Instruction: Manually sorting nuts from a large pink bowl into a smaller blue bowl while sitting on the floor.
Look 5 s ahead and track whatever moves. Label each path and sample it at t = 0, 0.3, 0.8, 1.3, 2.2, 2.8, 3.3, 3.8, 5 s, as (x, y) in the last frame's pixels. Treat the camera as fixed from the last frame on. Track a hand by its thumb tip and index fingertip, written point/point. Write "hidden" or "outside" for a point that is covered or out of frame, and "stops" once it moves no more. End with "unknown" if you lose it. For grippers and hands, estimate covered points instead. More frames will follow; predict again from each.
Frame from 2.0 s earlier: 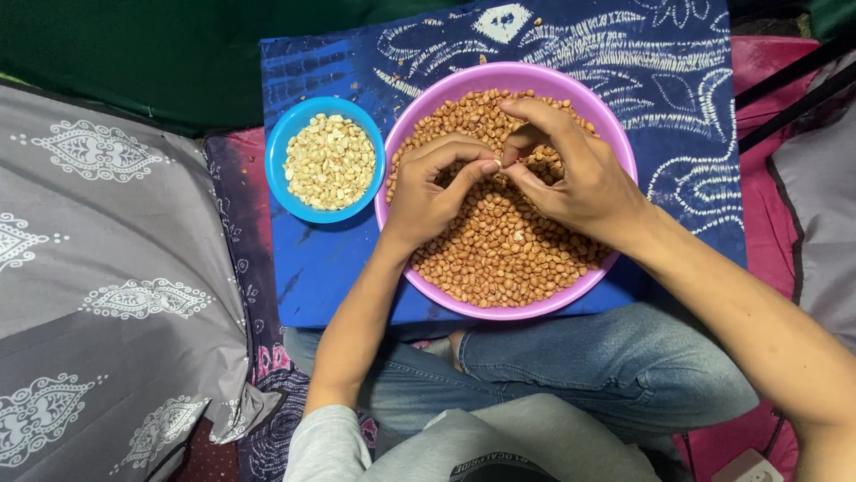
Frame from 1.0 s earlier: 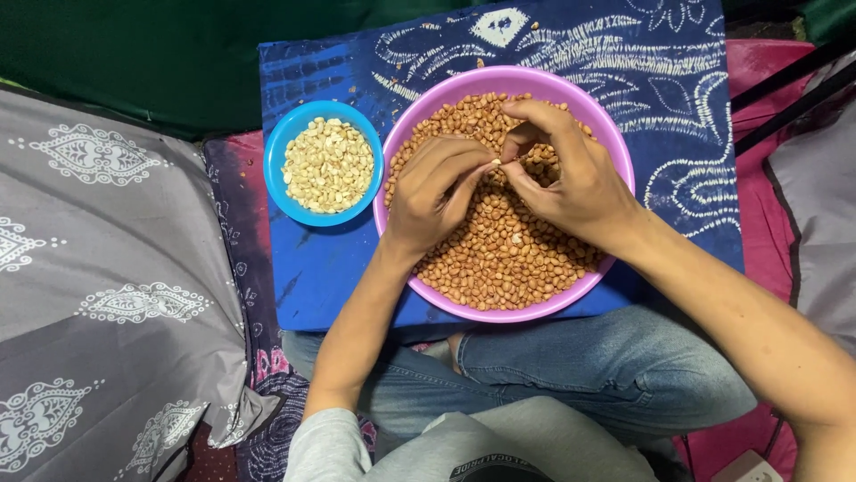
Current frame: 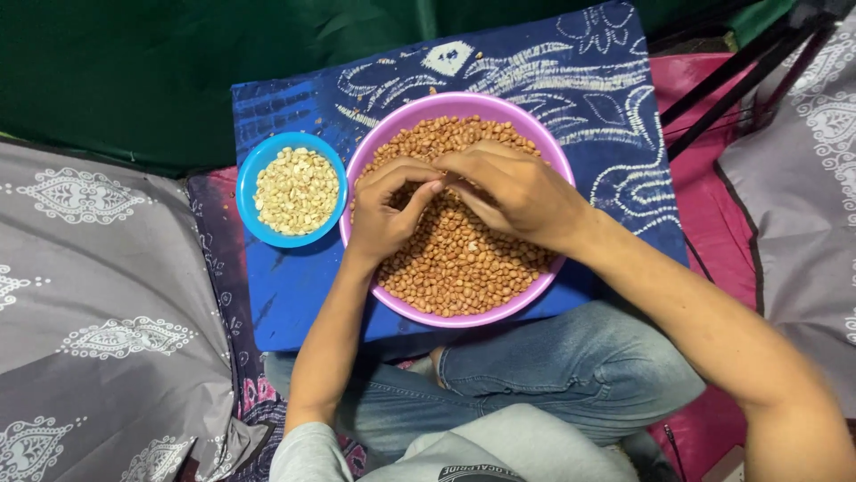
left hand: (439, 181)/(443, 180) (447, 181)/(452, 181) (447, 179)/(450, 180) (430, 191)/(427, 197) (351, 199)/(363, 188) (290, 196)/(300, 169) (407, 225)/(380, 188) (492, 262)/(447, 192) (462, 168)/(456, 144)
right hand: (457, 181)/(429, 155) (457, 186)/(436, 142) (458, 187)/(443, 155) (464, 182)/(451, 181) (370, 200)/(354, 187) (383, 188)/(373, 186) (468, 219)/(445, 207) (519, 236)/(492, 189) (483, 188)/(467, 151)

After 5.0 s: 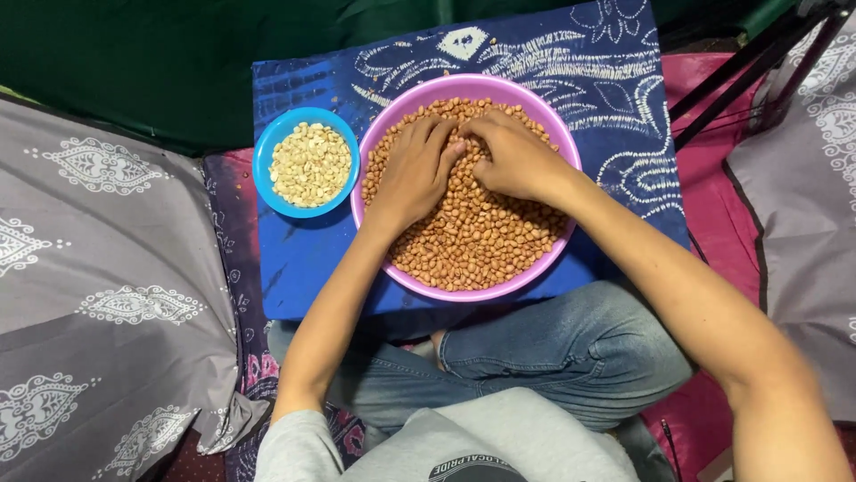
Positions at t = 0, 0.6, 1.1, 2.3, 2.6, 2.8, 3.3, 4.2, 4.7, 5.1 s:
left hand: (463, 146)/(458, 124) (443, 193)/(451, 186) (449, 187)/(454, 172) (445, 188)/(450, 177) (438, 179)/(446, 166) (436, 178)/(443, 161) (436, 180)/(444, 163) (440, 174)/(445, 171) (437, 170)/(441, 170) (441, 169)/(443, 154)
right hand: (482, 166)/(468, 131) (491, 185)/(470, 172) (493, 192)/(466, 175) (474, 190)/(458, 165) (478, 188)/(458, 161) (482, 176)/(460, 139) (484, 175)/(461, 140) (457, 189)/(438, 141) (446, 181)/(436, 137) (456, 164)/(447, 126)

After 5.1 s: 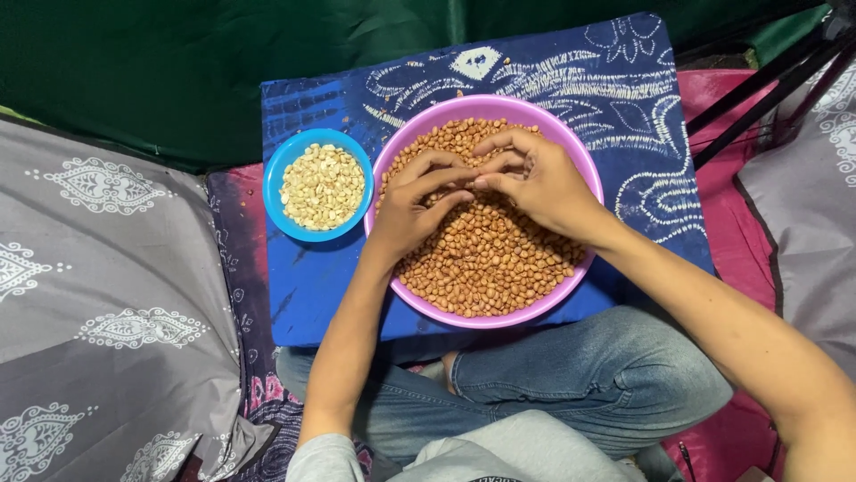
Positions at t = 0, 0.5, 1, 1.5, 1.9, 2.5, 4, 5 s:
left hand: (470, 190)/(473, 175) (465, 184)/(466, 185) (461, 190)/(467, 188) (461, 194)/(461, 195) (471, 197)/(472, 187) (466, 196)/(472, 196) (463, 188)/(465, 189) (469, 194)/(474, 187)
right hand: (485, 184)/(476, 145) (472, 196)/(465, 197) (466, 192)/(486, 215) (470, 193)/(485, 218) (471, 187)/(501, 217) (466, 192)/(496, 216) (486, 189)/(450, 159) (476, 191)/(448, 163)

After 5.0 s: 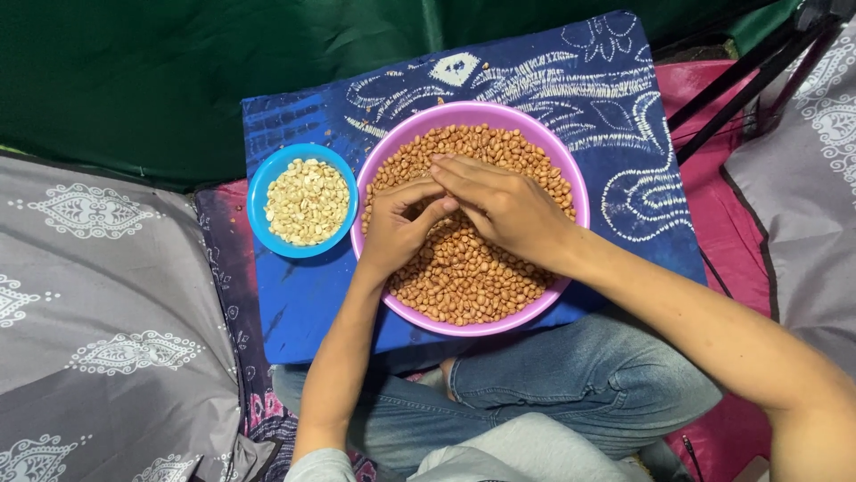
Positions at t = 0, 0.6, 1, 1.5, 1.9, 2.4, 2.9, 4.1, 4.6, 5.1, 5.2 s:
peanut: hidden hidden hidden hidden hidden (452, 199) (457, 192) stops
right hand: (460, 196)/(431, 170) (455, 201)/(432, 171) (457, 201)/(435, 172) (455, 205)/(432, 178) (454, 201)/(439, 184) (456, 204)/(453, 190) (463, 193)/(461, 173) (463, 181)/(461, 158) stops

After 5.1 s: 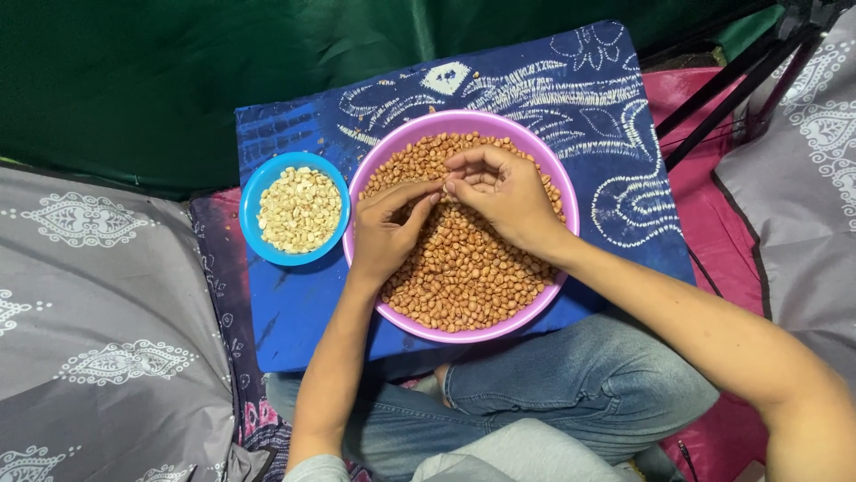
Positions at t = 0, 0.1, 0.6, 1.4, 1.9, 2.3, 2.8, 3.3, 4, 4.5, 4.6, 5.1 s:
left hand: (437, 194)/(442, 187) (438, 194)/(442, 185) (438, 197)/(435, 191) (438, 193)/(425, 167) (436, 192)/(440, 176) (437, 193)/(433, 179) (445, 199)/(439, 180) (442, 194)/(437, 188) (441, 199)/(445, 191) (438, 195)/(444, 190) (439, 196)/(445, 190) (433, 191)/(434, 181)
right hand: (448, 184)/(450, 156) (447, 185)/(449, 158) (447, 190)/(446, 157) (448, 196)/(449, 161) (453, 190)/(453, 156) (451, 198)/(451, 154) (456, 178)/(468, 147) (451, 198)/(446, 146) (455, 193)/(439, 155) (451, 189)/(447, 144) (457, 185)/(453, 140) (468, 190)/(447, 171)

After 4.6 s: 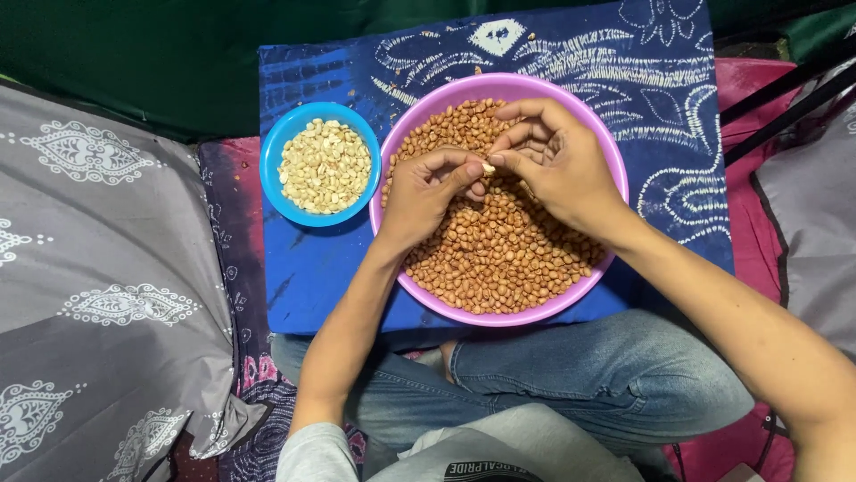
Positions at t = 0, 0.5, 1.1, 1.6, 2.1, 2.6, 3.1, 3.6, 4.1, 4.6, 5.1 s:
peanut: (488, 166) (480, 158) (477, 162) (475, 171) (476, 161) (475, 163) (474, 164) (473, 162) (479, 173) (468, 165) (457, 169)
left hand: (477, 167)/(483, 161) (470, 160)/(472, 149) (472, 170)/(465, 156) (478, 181)/(466, 147) (471, 168)/(466, 143) (468, 163)/(460, 141) (471, 172)/(462, 143) (466, 163)/(463, 139) (477, 182)/(464, 149) (465, 170)/(463, 144) (461, 187)/(442, 145)
right hand: (501, 157)/(504, 105) (509, 163)/(490, 140) (499, 164)/(484, 164) (489, 161)/(489, 158) (490, 154)/(486, 160) (485, 166)/(481, 169) (485, 163)/(480, 171) (486, 162)/(488, 164) (488, 158)/(490, 160) (480, 160)/(482, 168) (468, 159)/(470, 161)

